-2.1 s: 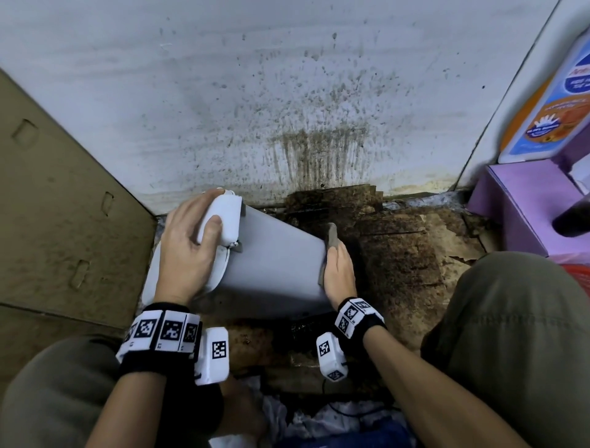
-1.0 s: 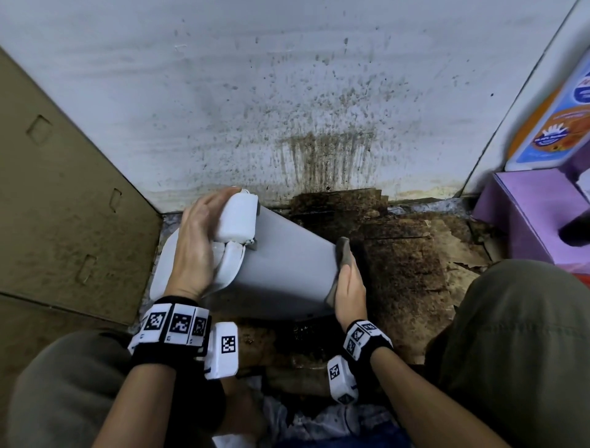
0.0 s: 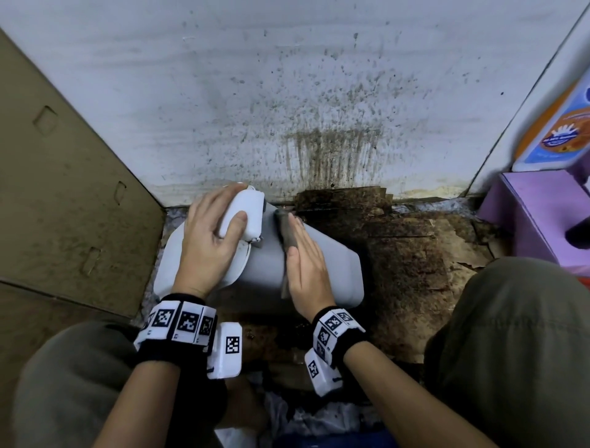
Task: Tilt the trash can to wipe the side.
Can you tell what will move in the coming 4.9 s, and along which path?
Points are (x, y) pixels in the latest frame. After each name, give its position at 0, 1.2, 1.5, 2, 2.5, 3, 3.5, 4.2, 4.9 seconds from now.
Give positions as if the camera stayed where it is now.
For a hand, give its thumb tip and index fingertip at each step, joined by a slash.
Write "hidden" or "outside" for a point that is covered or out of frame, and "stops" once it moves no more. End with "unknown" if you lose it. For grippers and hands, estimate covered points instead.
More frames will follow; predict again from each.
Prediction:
grey trash can with white lid: (260, 256) (257, 258) (259, 257) (265, 257) (261, 256) (261, 257) (262, 258) (259, 258) (312, 258)
folded grey-brown cloth: (287, 242) (269, 232) (284, 244) (346, 255) (329, 245) (279, 237) (309, 236) (310, 199) (398, 195)
left hand: (239, 211)/(241, 188) (237, 211)/(239, 188) (237, 212)/(239, 188) (240, 213)/(243, 188) (234, 210)/(237, 186) (235, 210)/(238, 185) (238, 213)/(241, 189) (266, 207)/(272, 183) (246, 248)/(222, 259)
right hand: (295, 248)/(293, 220) (274, 238)/(278, 211) (289, 246)/(290, 217) (348, 258)/(354, 245) (333, 247)/(339, 233) (286, 239)/(287, 214) (315, 239)/(315, 224) (318, 196)/(296, 190) (406, 208)/(398, 184)

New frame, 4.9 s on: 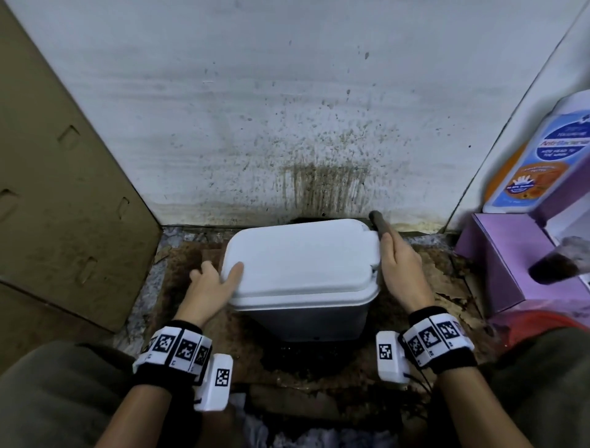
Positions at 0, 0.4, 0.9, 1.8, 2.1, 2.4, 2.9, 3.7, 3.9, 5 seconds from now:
grey trash can with white lid: (302, 275) (323, 280) (309, 282) (312, 285) (310, 287) (314, 283) (314, 292) (320, 285) (326, 282) (297, 289)
folded grey-brown cloth: (379, 224) (406, 240) (398, 278) (378, 251) (388, 266) (389, 276) (380, 293) (377, 291) (378, 283) (355, 298)
left hand: (243, 263)/(218, 273) (266, 263)/(250, 279) (245, 238)/(240, 254) (288, 278)/(287, 280) (282, 261)/(282, 260) (277, 251)/(279, 259) (281, 262)/(271, 279) (302, 269)/(284, 274) (301, 264)/(287, 269) (327, 302)/(300, 255)
right hand: (385, 234)/(379, 214) (411, 249)/(406, 235) (399, 292)/(399, 274) (388, 255)/(374, 242) (396, 274)/(383, 261) (397, 288)/(383, 276) (382, 277)/(367, 285) (375, 280)/(367, 263) (381, 283)/(376, 267) (354, 279)/(342, 291)

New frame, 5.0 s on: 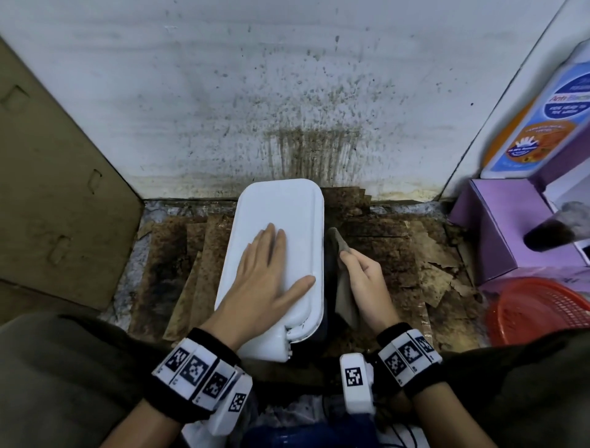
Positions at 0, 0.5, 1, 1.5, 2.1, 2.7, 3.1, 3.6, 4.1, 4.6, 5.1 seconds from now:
grey trash can with white lid: (278, 266) (260, 263) (255, 264) (255, 265) (251, 264) (247, 262) (246, 260) (244, 261) (246, 260) (244, 260) (240, 257)
folded grey-brown cloth: (342, 273) (327, 281) (282, 260) (280, 272) (301, 283) (296, 282) (315, 292) (272, 270) (311, 283) (268, 243) (290, 259)
left hand: (309, 280)/(282, 229) (274, 266)/(264, 226) (255, 259)/(245, 222) (246, 260)/(237, 223) (244, 260)/(235, 222) (239, 260)/(229, 223) (240, 260)/(231, 224) (242, 261)/(233, 223) (248, 261)/(239, 223) (241, 261)/(233, 224) (229, 261)/(222, 224)
right hand: (341, 253)/(328, 266) (341, 263)/(325, 268) (284, 272)/(280, 251) (279, 288)/(285, 262) (301, 289)/(309, 276) (297, 292)/(302, 274) (314, 297)/(321, 289) (274, 283)/(279, 260) (309, 290)/(316, 279) (269, 253)/(273, 233) (291, 258)/(299, 243)

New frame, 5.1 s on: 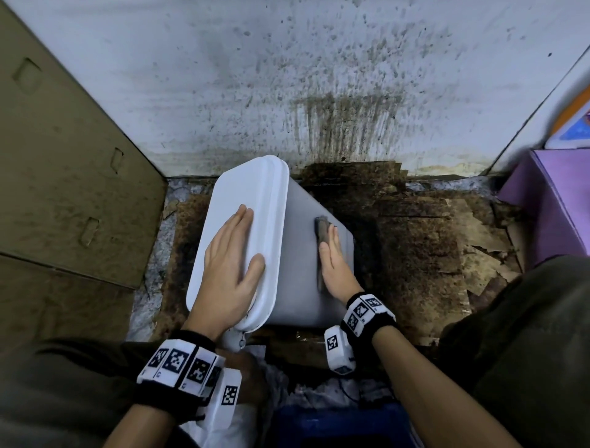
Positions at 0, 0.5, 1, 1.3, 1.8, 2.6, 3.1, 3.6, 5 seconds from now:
folded grey-brown cloth: (321, 245) (334, 259) (291, 220) (306, 224) (341, 249) (292, 227) (332, 252) (304, 245) (297, 261)
left hand: (260, 252)/(251, 211) (253, 252)/(246, 210) (256, 251)/(249, 209) (252, 251)/(246, 210) (247, 250)/(239, 210) (253, 248)/(245, 208) (258, 252)/(252, 209) (261, 250)/(253, 208) (266, 253)/(258, 209)
right hand: (323, 244)/(331, 226) (337, 241)/(342, 233) (290, 206)/(296, 183) (308, 218)/(314, 198) (340, 238)/(349, 232) (291, 241)/(301, 215) (329, 260)/(338, 243) (303, 259)/(312, 235) (298, 282)/(304, 251)

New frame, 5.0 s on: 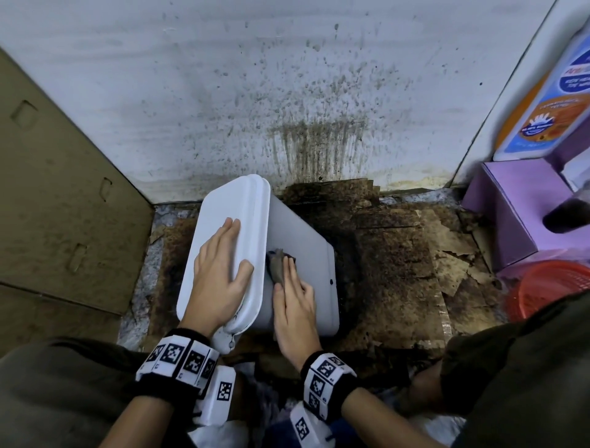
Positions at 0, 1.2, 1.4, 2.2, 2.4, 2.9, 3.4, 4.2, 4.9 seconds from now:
folded grey-brown cloth: (277, 267) (279, 267) (303, 276) (293, 261) (272, 247) (301, 259) (297, 254) (319, 255) (277, 223)
right hand: (278, 286)/(283, 258) (282, 286)/(286, 255) (304, 292)/(309, 269) (292, 268)/(298, 256) (270, 260)/(273, 237) (304, 271)/(308, 252) (300, 245)/(303, 238) (317, 252)/(323, 242) (276, 241)/(282, 216)

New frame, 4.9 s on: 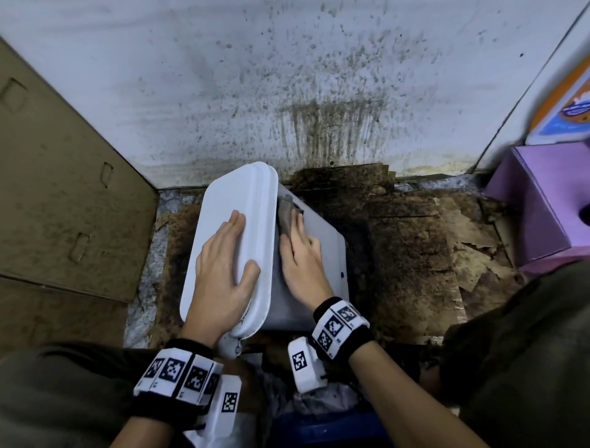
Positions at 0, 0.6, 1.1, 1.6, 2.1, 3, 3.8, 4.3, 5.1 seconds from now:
grey trash can with white lid: (265, 253) (265, 253) (271, 257) (271, 260) (264, 263) (262, 265) (260, 266) (264, 265) (310, 266)
folded grey-brown cloth: (286, 216) (333, 245) (298, 236) (340, 298) (291, 256) (312, 287) (327, 292) (302, 267) (357, 217)
left hand: (252, 258)/(243, 216) (258, 261)/(250, 217) (265, 259)/(254, 214) (269, 261)/(259, 215) (257, 261)/(248, 215) (254, 264)/(245, 216) (246, 264)/(238, 218) (254, 264)/(244, 217) (296, 238)/(302, 210)
right hand: (285, 236)/(292, 208) (328, 251)/(336, 240) (297, 256)/(299, 226) (338, 295)/(339, 290) (289, 275)/(288, 253) (315, 276)/(306, 275) (325, 291)/(328, 284) (305, 264)/(295, 271) (365, 217)/(357, 200)

